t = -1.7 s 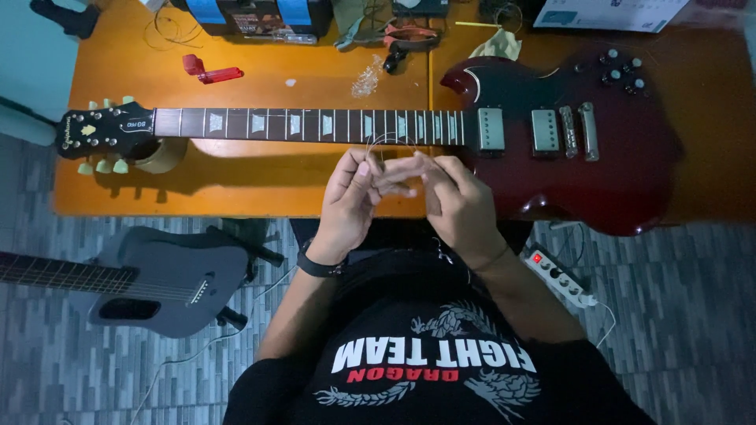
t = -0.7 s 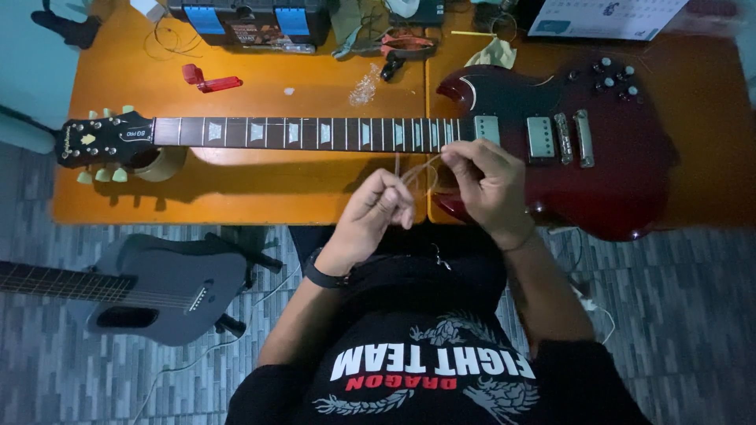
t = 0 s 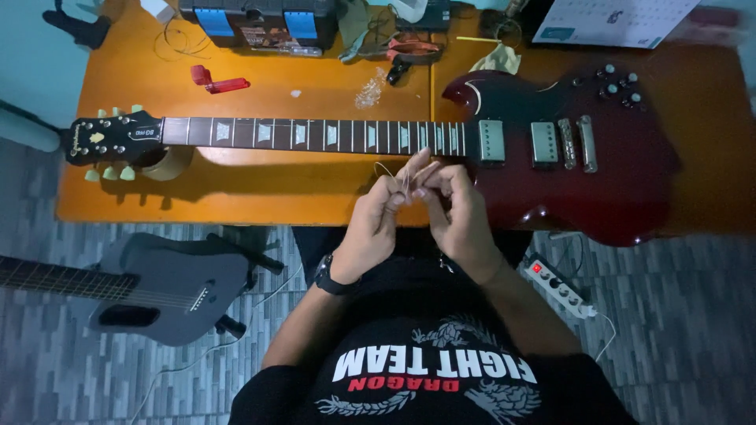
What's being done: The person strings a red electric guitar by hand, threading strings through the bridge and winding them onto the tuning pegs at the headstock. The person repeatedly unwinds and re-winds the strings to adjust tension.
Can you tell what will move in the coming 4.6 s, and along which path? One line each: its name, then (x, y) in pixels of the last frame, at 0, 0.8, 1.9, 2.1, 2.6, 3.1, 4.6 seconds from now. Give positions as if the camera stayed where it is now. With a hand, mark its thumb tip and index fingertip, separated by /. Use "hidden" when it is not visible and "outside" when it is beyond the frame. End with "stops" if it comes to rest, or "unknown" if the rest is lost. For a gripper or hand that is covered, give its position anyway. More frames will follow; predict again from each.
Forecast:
coiled metal guitar string: (396, 181) (416, 192) (429, 232) (422, 229) (409, 221) (409, 221) (417, 212)
left hand: (399, 191)/(406, 207) (427, 224)/(426, 223) (425, 212)/(431, 223) (418, 206)/(423, 206) (405, 206)/(407, 203) (395, 197)/(400, 197) (408, 208)/(414, 203)
right hand: (415, 188)/(426, 181) (448, 215)/(429, 188) (452, 240)/(451, 253) (448, 229)/(441, 240) (432, 212)/(422, 225) (428, 213)/(423, 221) (436, 198)/(423, 206)

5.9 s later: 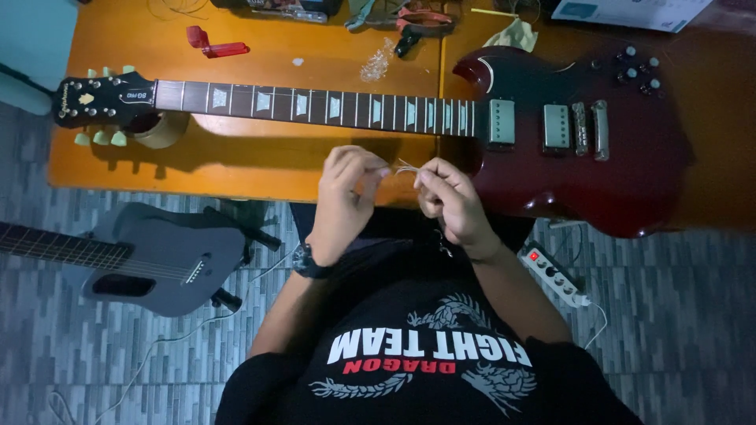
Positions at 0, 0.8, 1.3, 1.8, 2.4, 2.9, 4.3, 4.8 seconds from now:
coiled metal guitar string: (404, 178) (399, 179) (406, 177) (401, 182) (403, 176) (397, 183) (384, 179) (395, 186)
left hand: (386, 172)/(386, 170) (387, 175)/(389, 168) (402, 173)/(403, 182) (397, 182)/(404, 164) (405, 187)/(403, 186) (380, 176)/(394, 178) (375, 173)/(379, 162) (386, 184)/(393, 171)
right hand: (428, 174)/(417, 180) (427, 181)/(412, 186) (432, 175)/(418, 182) (427, 179)/(415, 188) (426, 172)/(412, 175) (422, 180)/(409, 185) (384, 195)/(380, 180) (398, 185)/(393, 172)

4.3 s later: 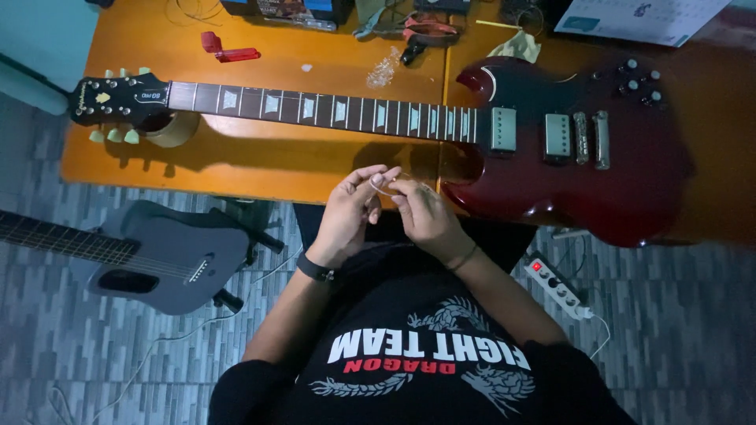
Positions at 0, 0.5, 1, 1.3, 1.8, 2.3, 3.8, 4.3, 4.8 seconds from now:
coiled metal guitar string: (387, 183) (398, 190) (394, 184) (394, 174) (401, 182) (404, 177) (402, 170) stops
left hand: (379, 177)/(383, 166) (390, 188)/(397, 175) (390, 178)/(392, 175) (385, 165)/(386, 163) (383, 165)/(387, 158) (385, 165)/(388, 157) (385, 159)/(386, 150) (378, 155)/(379, 145) (378, 157)/(380, 151)
right hand: (387, 198)/(384, 184) (401, 189)/(396, 176) (405, 184)/(395, 174) (412, 187)/(405, 175) (430, 179)/(423, 171) (416, 169)/(416, 160) (407, 179)/(415, 162) (408, 177)/(400, 175) (398, 191)/(401, 163)

